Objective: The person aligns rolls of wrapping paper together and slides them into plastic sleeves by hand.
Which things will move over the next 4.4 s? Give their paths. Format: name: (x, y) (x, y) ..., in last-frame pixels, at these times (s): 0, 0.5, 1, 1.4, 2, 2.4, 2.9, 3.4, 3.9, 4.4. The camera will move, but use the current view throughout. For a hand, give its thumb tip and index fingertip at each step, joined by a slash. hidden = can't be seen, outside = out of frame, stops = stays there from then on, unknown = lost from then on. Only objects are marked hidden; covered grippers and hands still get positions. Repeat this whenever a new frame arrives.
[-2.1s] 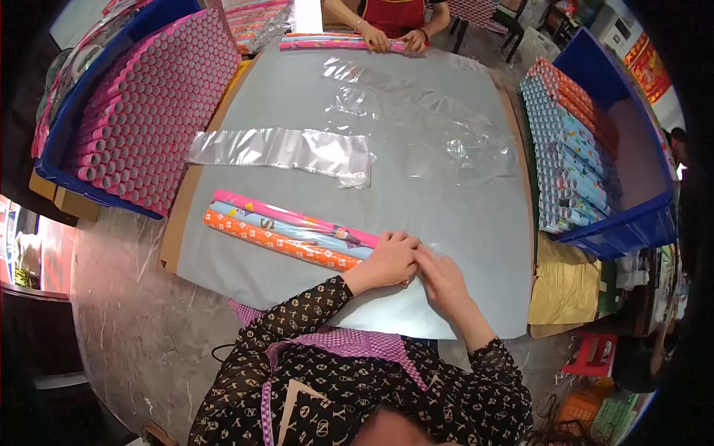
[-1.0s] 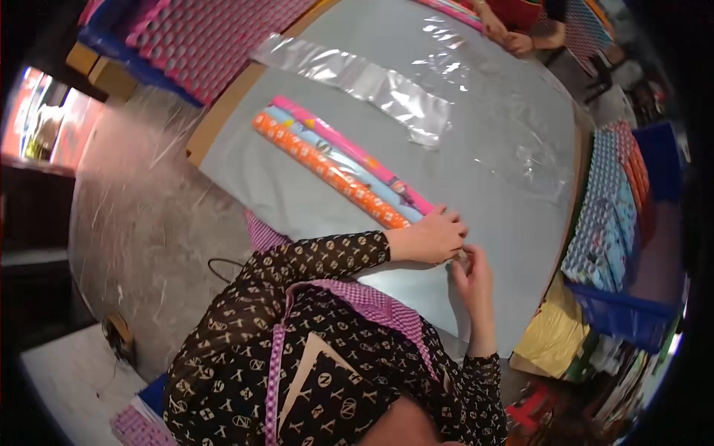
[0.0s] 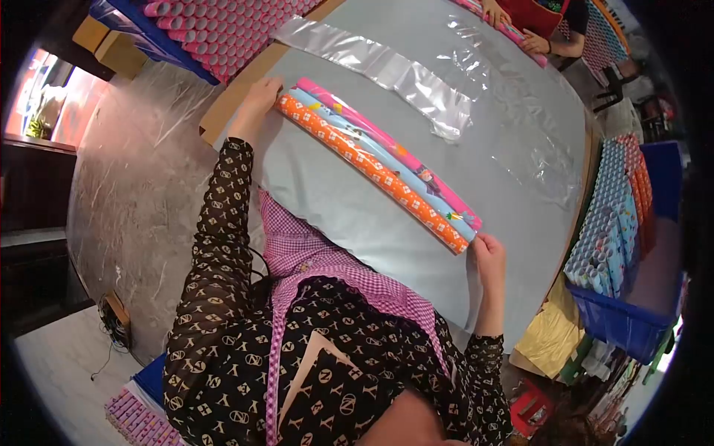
sleeved bundle of pink, blue and orange wrapping paper rolls: (385, 159) (423, 140) (454, 109) (461, 107) (447, 101) (440, 109) (439, 126) (428, 135) (403, 144) (397, 162)
left hand: (279, 76)/(281, 82) (317, 48)/(328, 64) outside outside outside/(332, 11) outside/(324, 22) (343, 5)/(325, 24) (307, 19)/(320, 19) (296, 61)/(306, 51) (299, 82)/(298, 85)
right hand: (474, 236)/(470, 237) (505, 232)/(502, 235) (515, 244)/(520, 252) (507, 247)/(508, 252) (523, 245)/(520, 252) (518, 244)/(517, 249) (518, 238)/(514, 247) (511, 237)/(507, 243) (493, 239)/(489, 239) (485, 234)/(480, 237)

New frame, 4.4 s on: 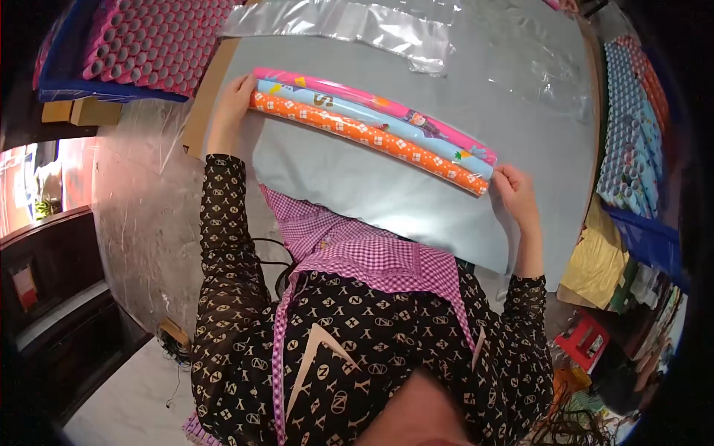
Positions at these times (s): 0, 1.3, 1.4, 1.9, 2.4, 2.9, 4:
sleeved bundle of pink, blue and orange wrapping paper rolls: (377, 120) (357, 124) (355, 122) (352, 121) (354, 123) (365, 117) outside
left hand: (252, 77)/(255, 77) (403, 160)/(398, 115) (403, 161)/(399, 116) (403, 164)/(399, 115) (274, 88)/(262, 78) (229, 83)/(242, 84) outside
right hand: (495, 173)/(492, 177) (479, 170)/(478, 179) (479, 171)/(480, 180) (478, 171)/(482, 180) (480, 176)/(481, 186) (489, 176)/(494, 185) outside

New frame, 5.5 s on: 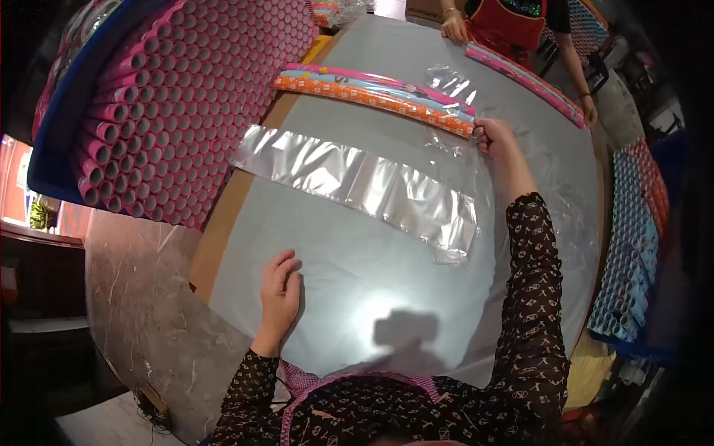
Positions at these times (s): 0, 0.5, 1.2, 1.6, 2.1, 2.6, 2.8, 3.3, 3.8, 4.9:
right hand: (473, 119)/(476, 124) (473, 119)/(477, 127) (474, 118)/(474, 119) (542, 94)/(529, 86) unknown

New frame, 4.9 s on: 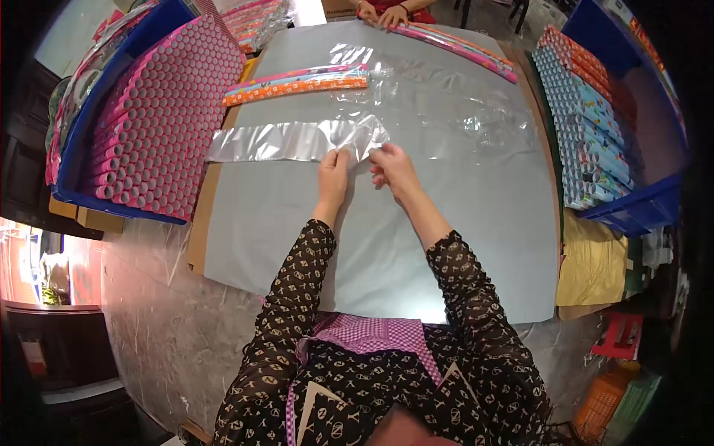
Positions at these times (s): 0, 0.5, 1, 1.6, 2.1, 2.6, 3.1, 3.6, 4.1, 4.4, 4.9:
single clear plastic sleeve: (299, 140) (315, 139) (324, 138) (326, 142) (312, 144) (336, 177) (368, 207) (345, 209) (335, 216) (347, 222) (329, 226)
left hand: (345, 151)/(350, 155) (351, 152)/(355, 150) (343, 150)/(351, 150) (290, 135)/(308, 135) (366, 169)/(363, 159) (338, 193)/(375, 196) (246, 186)/(252, 175) (193, 215)/(199, 205) (183, 219)/(188, 211) (229, 208)/(226, 198) (440, 241)/(425, 233)
right hand: (374, 153)/(375, 150) (395, 149)/(391, 150) (411, 145)/(412, 137) (386, 156)/(387, 151) (369, 156)/(369, 143) (415, 174)/(406, 181) (478, 217)/(474, 225) (474, 209)/(468, 220) (464, 204)/(461, 210) (453, 205)/(456, 214) (429, 221)/(432, 230)

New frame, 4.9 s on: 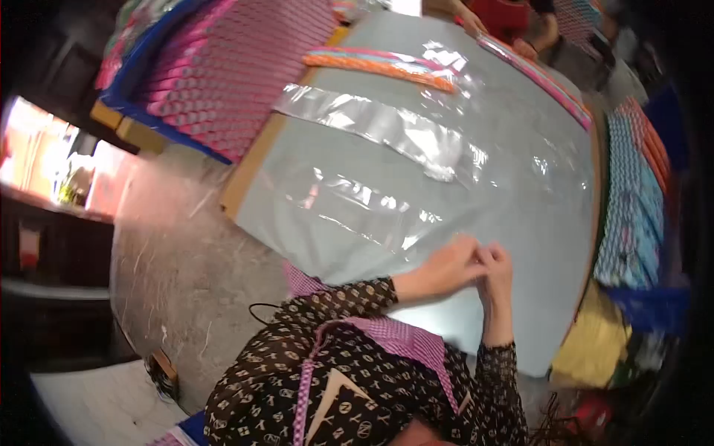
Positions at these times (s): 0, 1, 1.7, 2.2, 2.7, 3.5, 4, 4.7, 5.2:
single clear plastic sleeve: (374, 214) (388, 215) (395, 216) (371, 205) stops
pink wrapping paper roll: hidden hidden hidden hidden hidden (179, 43) (188, 39) (192, 38) (236, 41)
left hand: (484, 269)/(472, 256) (453, 254)/(454, 236) (409, 237)/(403, 209) (274, 213)/(258, 196) (288, 219)/(272, 203) (289, 218)/(273, 203) (288, 218)/(274, 204) (289, 218)/(274, 204) (256, 169)/(262, 150)
right hand: (479, 246)/(479, 255) (484, 247)/(480, 241) (506, 249)/(506, 240) unknown

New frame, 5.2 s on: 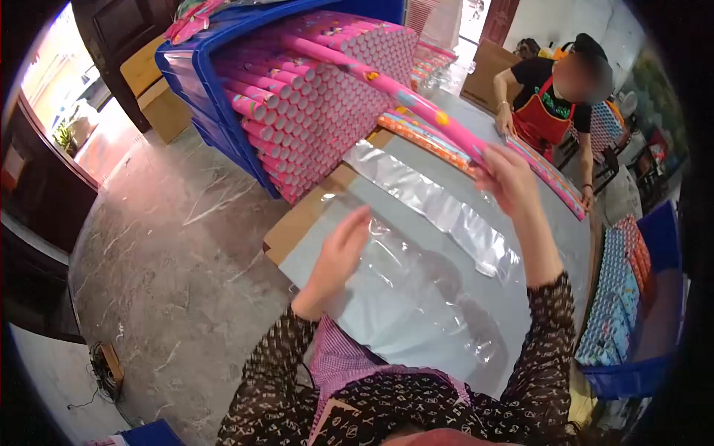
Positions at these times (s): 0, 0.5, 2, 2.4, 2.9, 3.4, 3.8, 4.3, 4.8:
single clear plastic sleeve: (415, 281) (415, 281) (415, 281) (415, 281) (415, 281) (415, 281) (415, 281) (403, 286) (380, 256)
pink wrapping paper roll: (390, 88) (473, 244) (511, 332) (518, 329) (535, 343) (535, 347) (535, 344) (541, 343) (534, 339)
left hand: (363, 232)/(366, 212) (429, 198)/(447, 199) (468, 288)/(472, 275) (475, 288)/(478, 276) (494, 304)/(495, 293) (497, 307)/(499, 296) (494, 307)/(497, 296) (458, 317)/(466, 301) (415, 271)/(423, 259)
right hand: (485, 148)/(473, 146) (526, 334)/(534, 317) (543, 376)/(545, 363) (552, 365)/(557, 352) (517, 341)/(529, 318) (522, 343)/(525, 332) (523, 339)/(526, 329) (528, 336)/(530, 326) (521, 332)/(523, 322)

